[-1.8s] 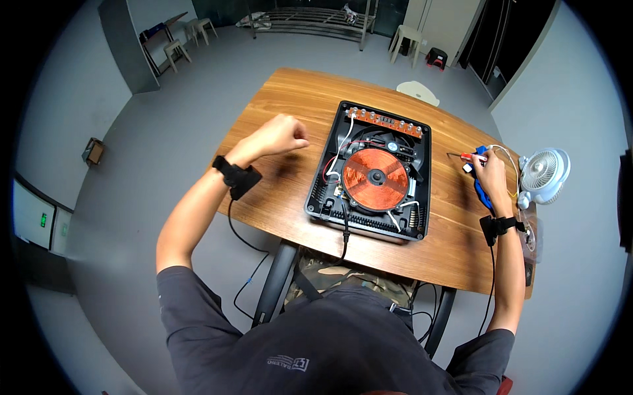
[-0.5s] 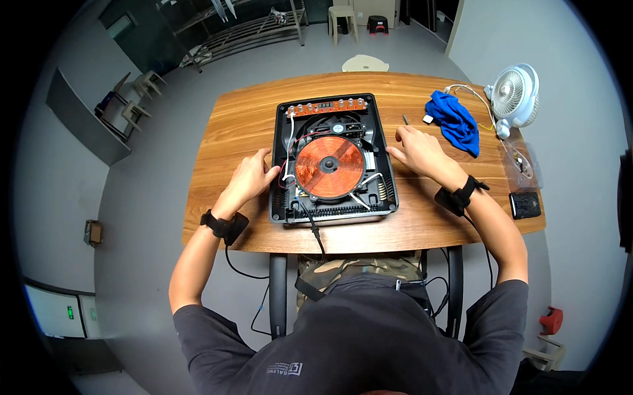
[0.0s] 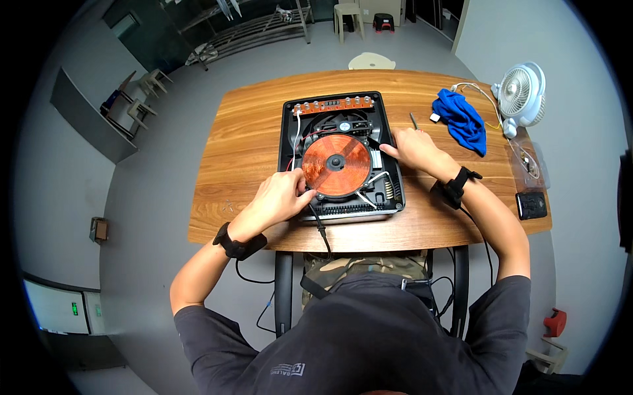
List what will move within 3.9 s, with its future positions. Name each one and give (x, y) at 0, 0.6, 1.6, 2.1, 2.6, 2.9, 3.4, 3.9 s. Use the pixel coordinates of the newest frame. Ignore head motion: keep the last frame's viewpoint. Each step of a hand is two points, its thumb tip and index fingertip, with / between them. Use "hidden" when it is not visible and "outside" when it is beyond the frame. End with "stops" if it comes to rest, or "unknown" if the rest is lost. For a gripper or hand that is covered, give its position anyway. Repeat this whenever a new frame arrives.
black induction cooker body with copper coil: (338, 158) (339, 157) (337, 156) (383, 134) (447, 130) (440, 130) (427, 125) (395, 120)
black power cord: (322, 231) (296, 237) (295, 237) (335, 231) (395, 220) (397, 224) (396, 225) (382, 229)
left hand: (313, 194)/(295, 195) (301, 212)/(287, 204) (295, 216)/(281, 166) (337, 206)/(328, 149) (399, 195)/(400, 141) (397, 200)/(396, 145) (396, 201)/(393, 149) (384, 204)/(379, 153)
right hand: (382, 148)/(398, 142) (381, 148)/(396, 143) (383, 155)/(395, 155) (433, 130)/(438, 134) (489, 115)/(497, 124) (474, 104)/(490, 112) (448, 86)/(468, 95) (372, 75)/(405, 87)

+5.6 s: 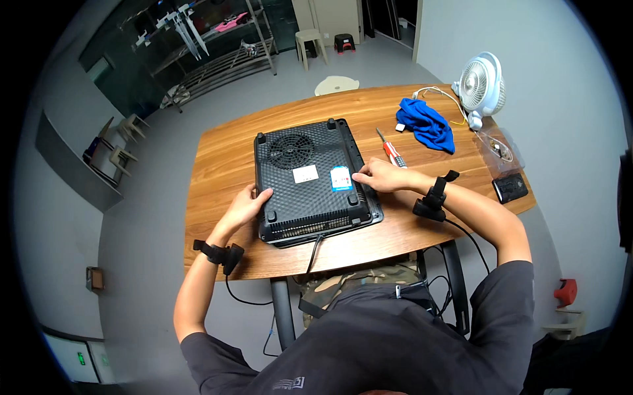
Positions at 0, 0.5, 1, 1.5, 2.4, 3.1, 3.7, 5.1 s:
black power cord: (314, 255) (314, 255) (314, 255) (314, 255) (314, 255) (319, 240) (340, 233) (367, 243)
left hand: (271, 190)/(265, 188) (276, 192)/(264, 189) (279, 191)/(260, 191) (282, 188)/(261, 187) (285, 184)/(262, 187) (321, 243)/(306, 240) (336, 248)/(334, 241) (311, 190)/(309, 171)
right hand: (354, 177)/(359, 176) (343, 165)/(352, 176) (338, 165)/(349, 175) (341, 165)/(356, 171) (342, 161)/(353, 167) (340, 157)/(349, 168) (340, 156)/(346, 167) (339, 161)/(359, 169)

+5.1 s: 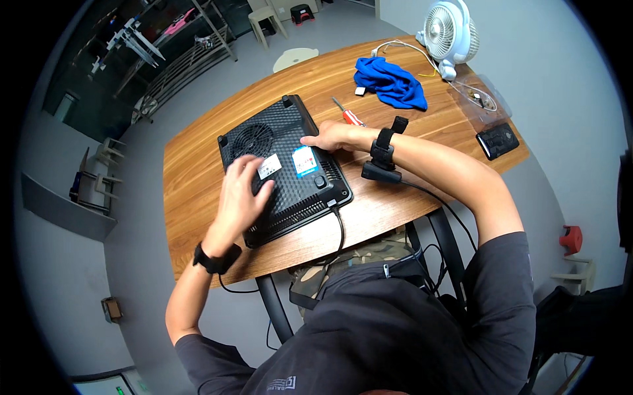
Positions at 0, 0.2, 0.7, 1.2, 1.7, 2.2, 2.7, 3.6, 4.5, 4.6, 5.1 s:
right hand: (296, 143)/(323, 145) (298, 143)/(326, 148) (301, 143)/(328, 150) (300, 144)/(327, 150) (308, 151)/(332, 151) (318, 174)/(347, 181) (315, 179)/(343, 186) (316, 195)/(329, 176) (314, 199)/(307, 186) stops

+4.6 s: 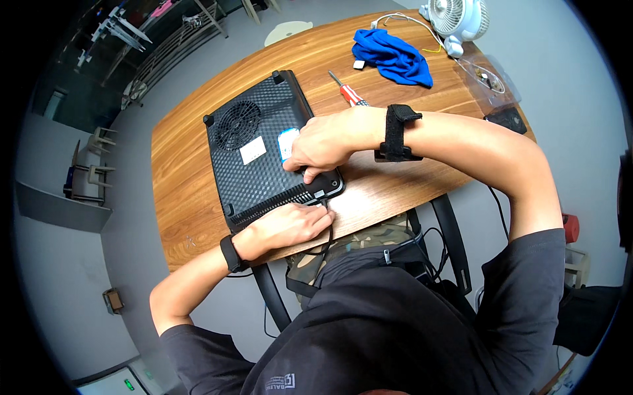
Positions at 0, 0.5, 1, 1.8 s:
left hand: (316, 227)/(329, 212) (321, 235)/(324, 226) (323, 233)/(334, 221) (256, 178)/(253, 146)

